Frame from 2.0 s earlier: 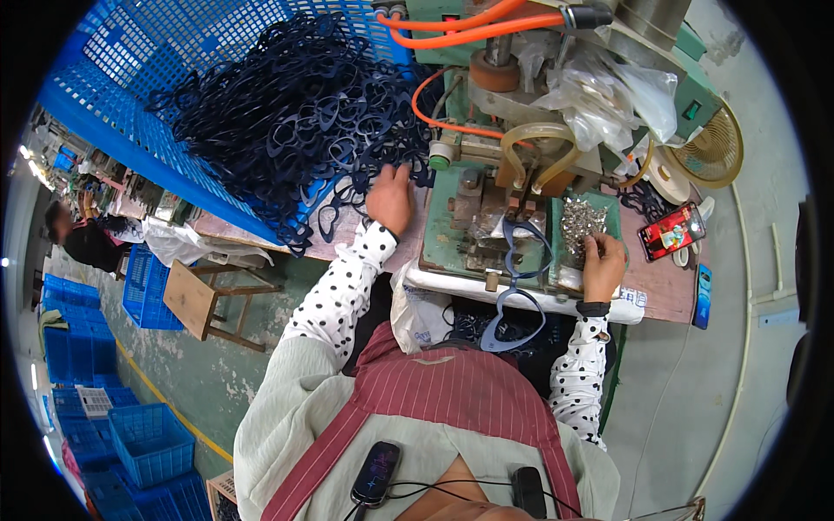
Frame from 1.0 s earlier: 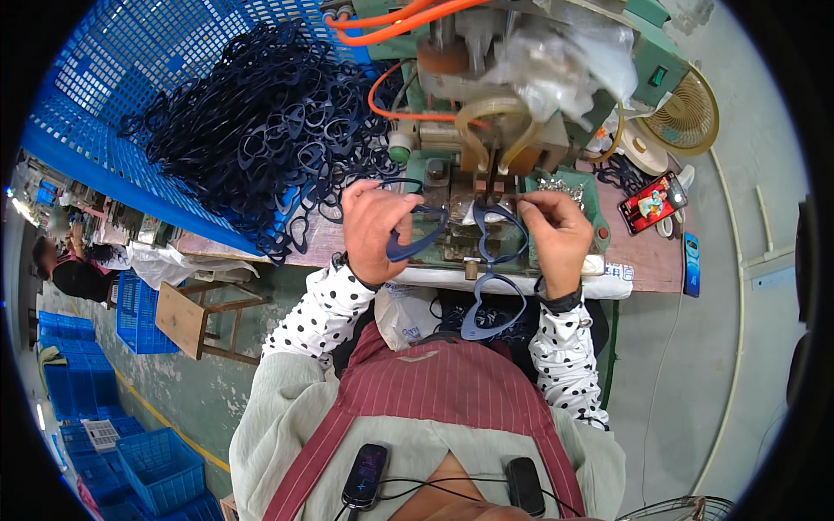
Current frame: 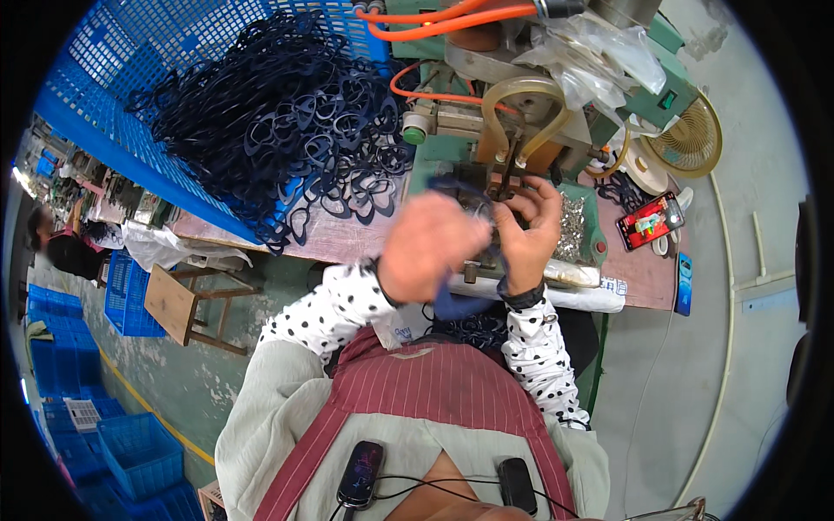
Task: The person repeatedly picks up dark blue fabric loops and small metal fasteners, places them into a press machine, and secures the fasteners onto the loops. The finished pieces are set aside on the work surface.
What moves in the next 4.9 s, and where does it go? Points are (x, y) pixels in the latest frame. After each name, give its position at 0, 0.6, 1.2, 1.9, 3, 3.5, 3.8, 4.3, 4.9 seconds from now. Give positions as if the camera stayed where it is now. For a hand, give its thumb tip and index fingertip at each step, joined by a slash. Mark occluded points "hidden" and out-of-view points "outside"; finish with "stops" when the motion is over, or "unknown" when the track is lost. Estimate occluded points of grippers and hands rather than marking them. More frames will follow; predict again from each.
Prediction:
dark blue heart-shaped glasses frame: (456, 247) (498, 274) (496, 274) (496, 274) hidden hidden hidden hidden hidden
dark blue heart-shaped glasses frame: hidden hidden hidden (444, 247) (498, 277) (495, 277) (494, 275) (494, 275) hidden
dark blue heart-shaped glasses frame: hidden hidden hidden hidden hidden hidden hidden (372, 206) (484, 259)
left hand: (458, 258)/(483, 237) (494, 287)/(515, 271) (384, 186)/(392, 183) (456, 249)/(476, 239) (494, 287)/(519, 283) (479, 297)/(496, 273) (393, 181)/(389, 161) (359, 203)/(366, 195) (491, 278)/(516, 270)
right hand: (493, 203)/(524, 178) (563, 239)/(575, 231) (567, 227)/(571, 223) (529, 214)/(531, 199) (571, 228)/(585, 218) (567, 224)/(571, 222) (574, 222)/(578, 221) (574, 224)/(576, 220) (509, 216)/(525, 195)

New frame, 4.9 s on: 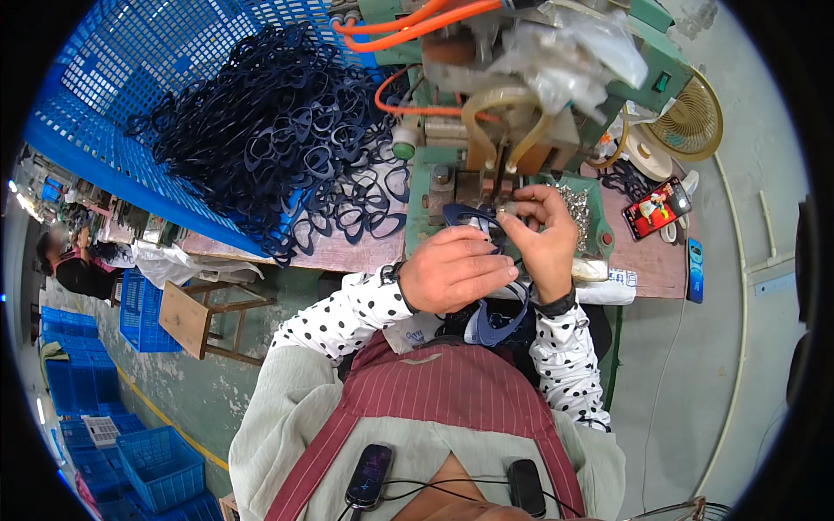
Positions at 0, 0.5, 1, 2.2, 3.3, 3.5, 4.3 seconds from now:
dark blue heart-shaped glasses frame: (477, 260) (497, 274) (501, 275) (492, 274) hidden hidden hidden
dark blue heart-shaped glasses frame: hidden hidden hidden (440, 240) (503, 272) (509, 273) (472, 275)
left hand: (486, 279)/(510, 270) (489, 289)/(518, 282) (494, 286)/(519, 279) (439, 240)/(467, 223) (489, 284)/(523, 280) (492, 284)/(524, 280) (353, 196)/(344, 195)
right hand: (503, 215)/(518, 192) (558, 200)/(578, 179) (571, 227)/(578, 221) (543, 209)/(542, 198) (571, 229)/(581, 219) (568, 225)/(575, 222) (568, 227)/(571, 221)

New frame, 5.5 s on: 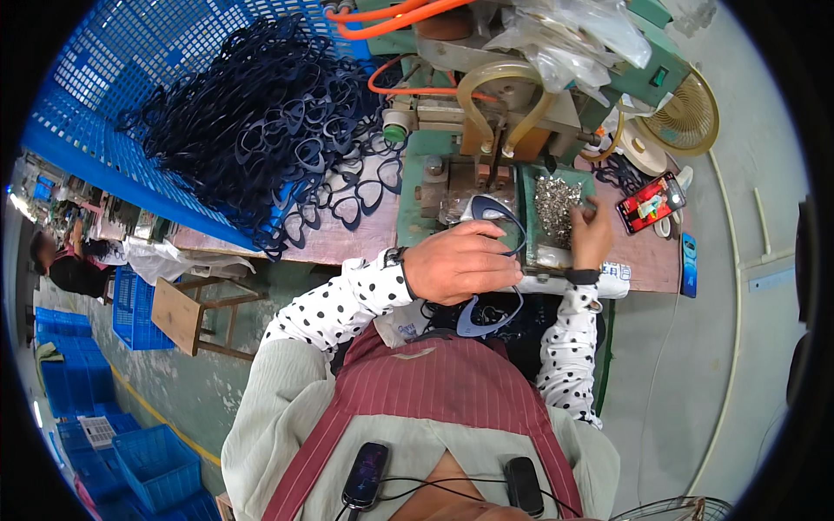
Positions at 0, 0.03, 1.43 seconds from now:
left hand: (483, 280)/(515, 277) (483, 279)/(515, 276) (352, 149)/(350, 158)
right hand: (568, 203)/(583, 189) (571, 208)/(583, 197) (564, 208)/(567, 203)

